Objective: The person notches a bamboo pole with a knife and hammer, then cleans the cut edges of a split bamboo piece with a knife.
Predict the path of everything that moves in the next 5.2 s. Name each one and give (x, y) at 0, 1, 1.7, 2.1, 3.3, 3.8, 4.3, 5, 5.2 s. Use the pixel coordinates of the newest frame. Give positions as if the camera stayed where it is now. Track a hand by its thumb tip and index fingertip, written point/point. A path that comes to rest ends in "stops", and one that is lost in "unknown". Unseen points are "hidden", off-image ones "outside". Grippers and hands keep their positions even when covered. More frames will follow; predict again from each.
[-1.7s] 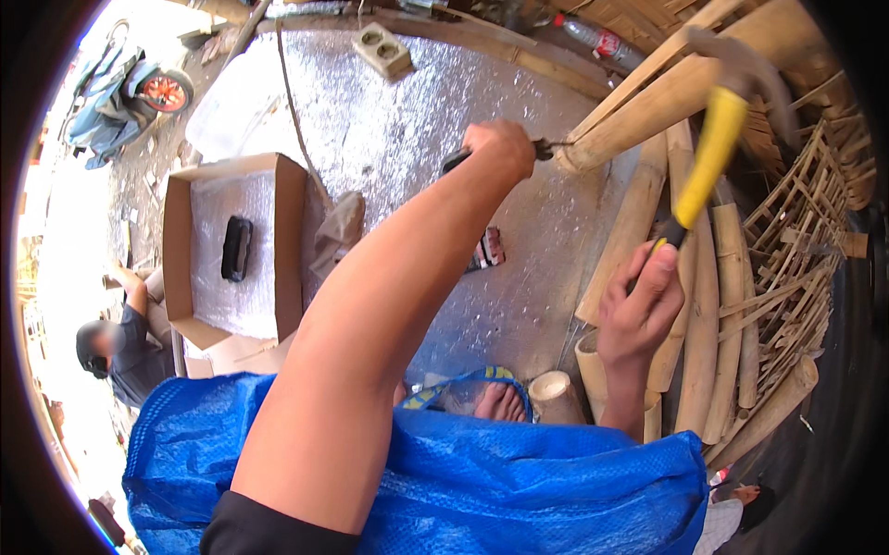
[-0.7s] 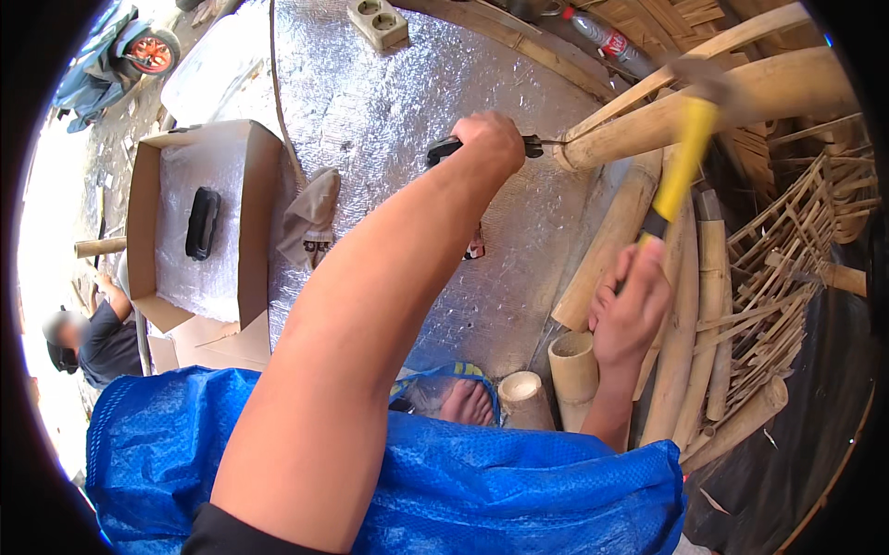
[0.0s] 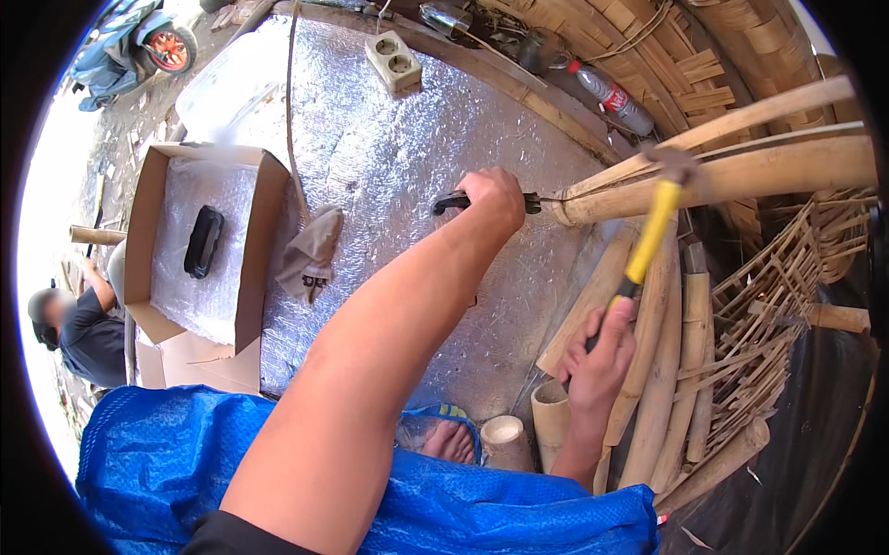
yellow-handled claw hammer: (642, 257) (587, 284) (582, 311) (562, 300) (664, 374) stops
black multitool knife: (497, 203) (484, 203) (532, 91) (488, 75) (503, 148) (516, 177) (487, 186) (487, 195) (494, 208)
wide split bamboo piece: (708, 180) (708, 180) (702, 110) (654, 121) (769, 356) (739, 388) (720, 400) (688, 379) (688, 380)
narrow bamboo strip: (702, 135) (702, 135) (702, 135) (702, 135) (584, 281) (654, 248) (652, 246) (774, 311) (763, 308)
left hand: (500, 209)/(492, 201) (496, 220)/(482, 200) (571, 131)/(535, 128) (518, 104)/(508, 97) (523, 230)/(484, 204) (510, 247)/(490, 233) (492, 261)/(470, 241) (489, 249)/(468, 237) (508, 255)/(483, 249)
right hand: (614, 298)/(582, 341) (590, 309)/(562, 342) (539, 318)/(527, 341) (490, 317)/(486, 329) (555, 331)/(539, 306) (581, 319)/(596, 304) (598, 309)/(619, 302) (755, 342)/(754, 347) (583, 308)/(586, 296)

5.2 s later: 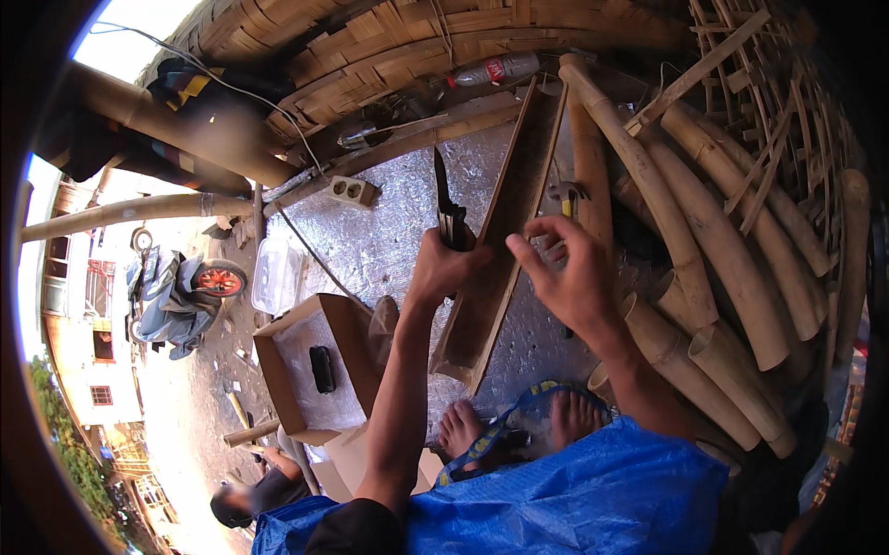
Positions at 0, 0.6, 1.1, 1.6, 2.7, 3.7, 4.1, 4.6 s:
black multitool knife: (451, 226) (497, 229) (625, 213) (604, 236) (743, 95) (633, 127) (625, 164) (629, 145)
wide split bamboo piece: (503, 229) (529, 243) (526, 249) (490, 227) (579, 198) (510, 176) (521, 199) (521, 196)
left hand: (485, 245)/(470, 254) (517, 268)/(492, 239) (561, 307)/(492, 273) (469, 290)/(490, 263) (436, 360)/(519, 340) (418, 348)/(494, 321) (436, 340)/(511, 317) (431, 342)/(514, 316)
right hand: (516, 239)/(536, 227) (484, 236)/(501, 237) (647, 186)/(622, 192) (618, 192)/(593, 220) (752, 47)/(704, 62) (650, 93)/(625, 139) (621, 132)/(639, 181) (624, 126)/(628, 161)

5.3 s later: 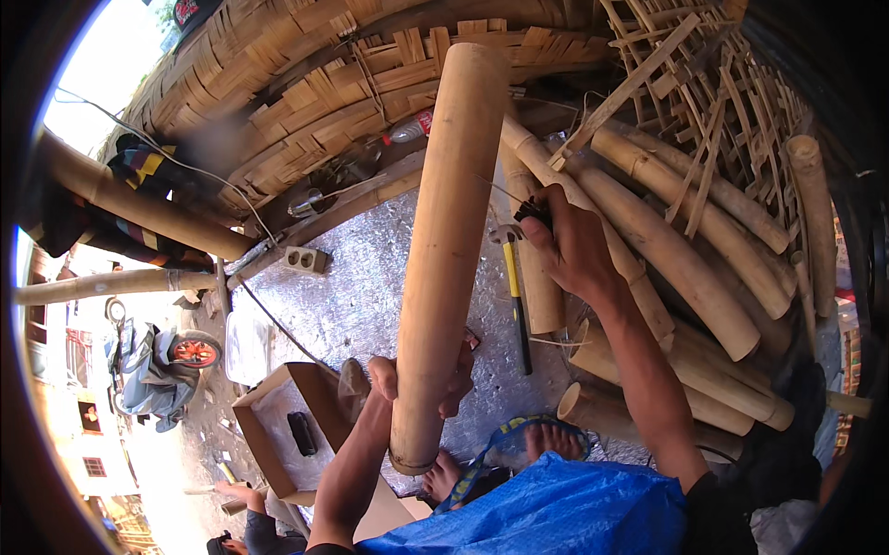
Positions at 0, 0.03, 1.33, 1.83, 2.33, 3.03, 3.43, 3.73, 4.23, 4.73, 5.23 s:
black multitool knife: (532, 211) (533, 212) (558, 338) (517, 350) (507, 321) (504, 328) (501, 335) (515, 276) (526, 197) (522, 280) (550, 266)
wide split bamboo piece: (444, 257) (446, 258) (472, 285) (465, 291) (471, 305) (445, 290) (444, 286) (464, 290) (472, 277) (471, 264) (446, 268)
left hand: (394, 392)/(460, 363) (396, 393)/(462, 363) (473, 267)/(471, 281) (432, 278)/(477, 284) (441, 292)/(481, 301) (401, 277)/(458, 274) (401, 280)/(446, 283) (426, 286)/(473, 297) (430, 303)/(465, 313) (422, 308)/(462, 309) (401, 291)/(452, 292)
right hand: (524, 215)/(540, 209) (522, 219)/(539, 213) (558, 311)/(550, 324) (497, 356)/(518, 349) (484, 325)/(514, 318) (487, 337)/(507, 324) (486, 343)/(505, 325) (498, 283)/(519, 272) (508, 197)/(534, 197) (497, 292)/(527, 267) (553, 205)/(540, 279)

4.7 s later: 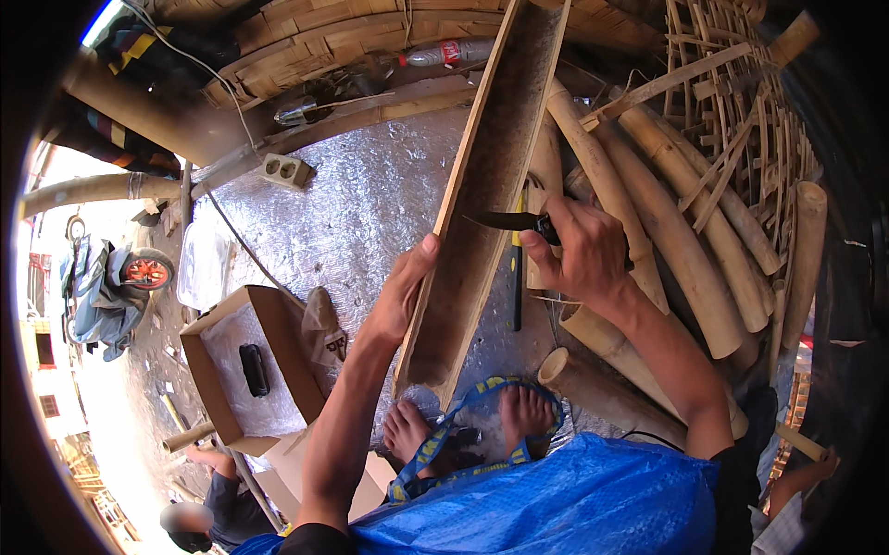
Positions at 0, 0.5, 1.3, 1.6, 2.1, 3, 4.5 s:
black multitool knife: (545, 228) (576, 220) (568, 262) (579, 252) (564, 266) (555, 288) (567, 288)
wide split bamboo piece: (483, 201) (460, 198) (455, 186) (475, 186) (504, 197) (503, 215) (510, 223)
left hand: (423, 239)/(459, 249) (408, 213)/(457, 227) (412, 187)/(468, 212) (426, 187)/(478, 214) (460, 194)/(508, 226) (456, 201)/(494, 215) (473, 237)/(487, 253)
right hand: (518, 234)/(549, 216) (596, 159)/(561, 231) (577, 239)/(550, 254) (566, 249)/(569, 253) (560, 249)/(546, 265) (526, 308)/(550, 281) (538, 300)/(563, 278)

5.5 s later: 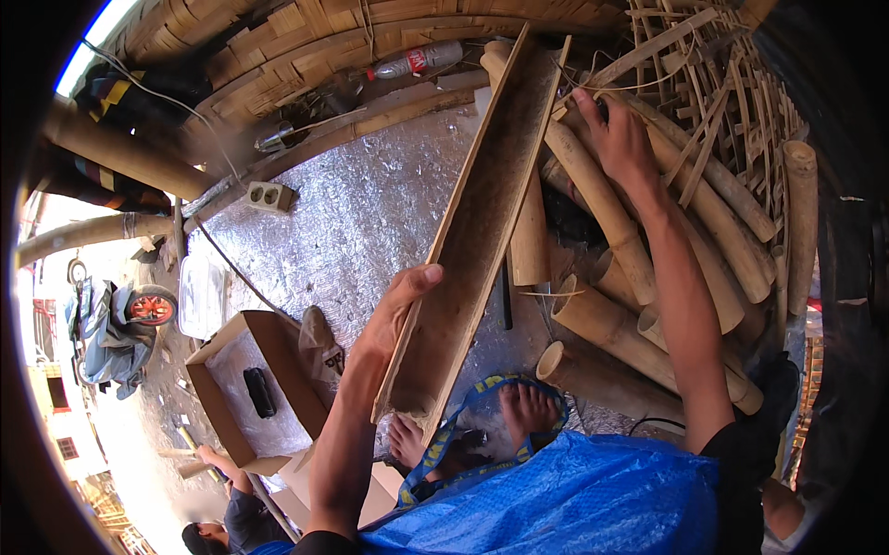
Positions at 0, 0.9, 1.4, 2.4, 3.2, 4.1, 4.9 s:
black multitool knife: (594, 103) (540, 262) (538, 215) (525, 240) outside outside outside
wide split bamboo piece: (476, 229) (456, 228) (441, 228) (372, 137) (297, 35) (331, 1) outside
left hand: (434, 272)/(459, 275) (468, 288)/(446, 227) (458, 296)/(417, 218) (336, 244)/(301, 178) (272, 63)/(296, 39) (396, 97)/outside outside
right hand: (578, 93)/(587, 105) (512, 270)/(549, 256) (507, 215)/(550, 200) (541, 176)/(520, 243) outside outside unknown

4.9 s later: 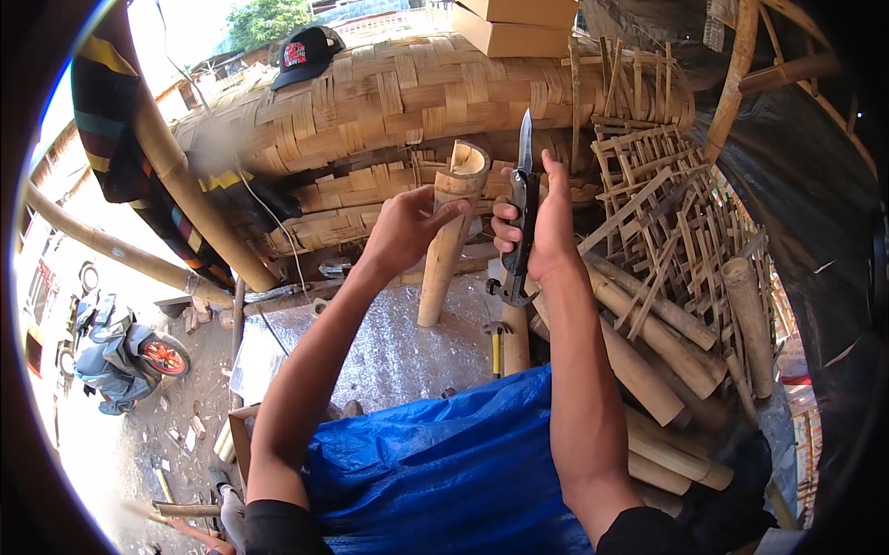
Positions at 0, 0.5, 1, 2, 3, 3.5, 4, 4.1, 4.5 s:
black multitool knife: (522, 208) (521, 215) (500, 231) (482, 245) (471, 248) (479, 247) stops
wide split bamboo piece: (449, 233) (431, 246) (441, 253) (435, 258) (433, 255) (449, 234) (456, 234) (455, 235) (459, 216)
left hand: (469, 204)/(446, 208) (456, 200)/(428, 216) (458, 218)/(448, 216) (443, 222)/(440, 222) (442, 237)/(435, 222) (461, 222)/(453, 214) (468, 222)/(461, 208) (466, 221)/(459, 205) (476, 227)/(493, 245)
right hand: (551, 151)/(508, 178) (535, 150)/(496, 193) (496, 170)/(484, 225) (467, 180)/(467, 236) (456, 177)/(451, 228) (472, 172)/(463, 227) (475, 177)/(468, 232) (475, 177)/(469, 233) (473, 168)/(467, 221)

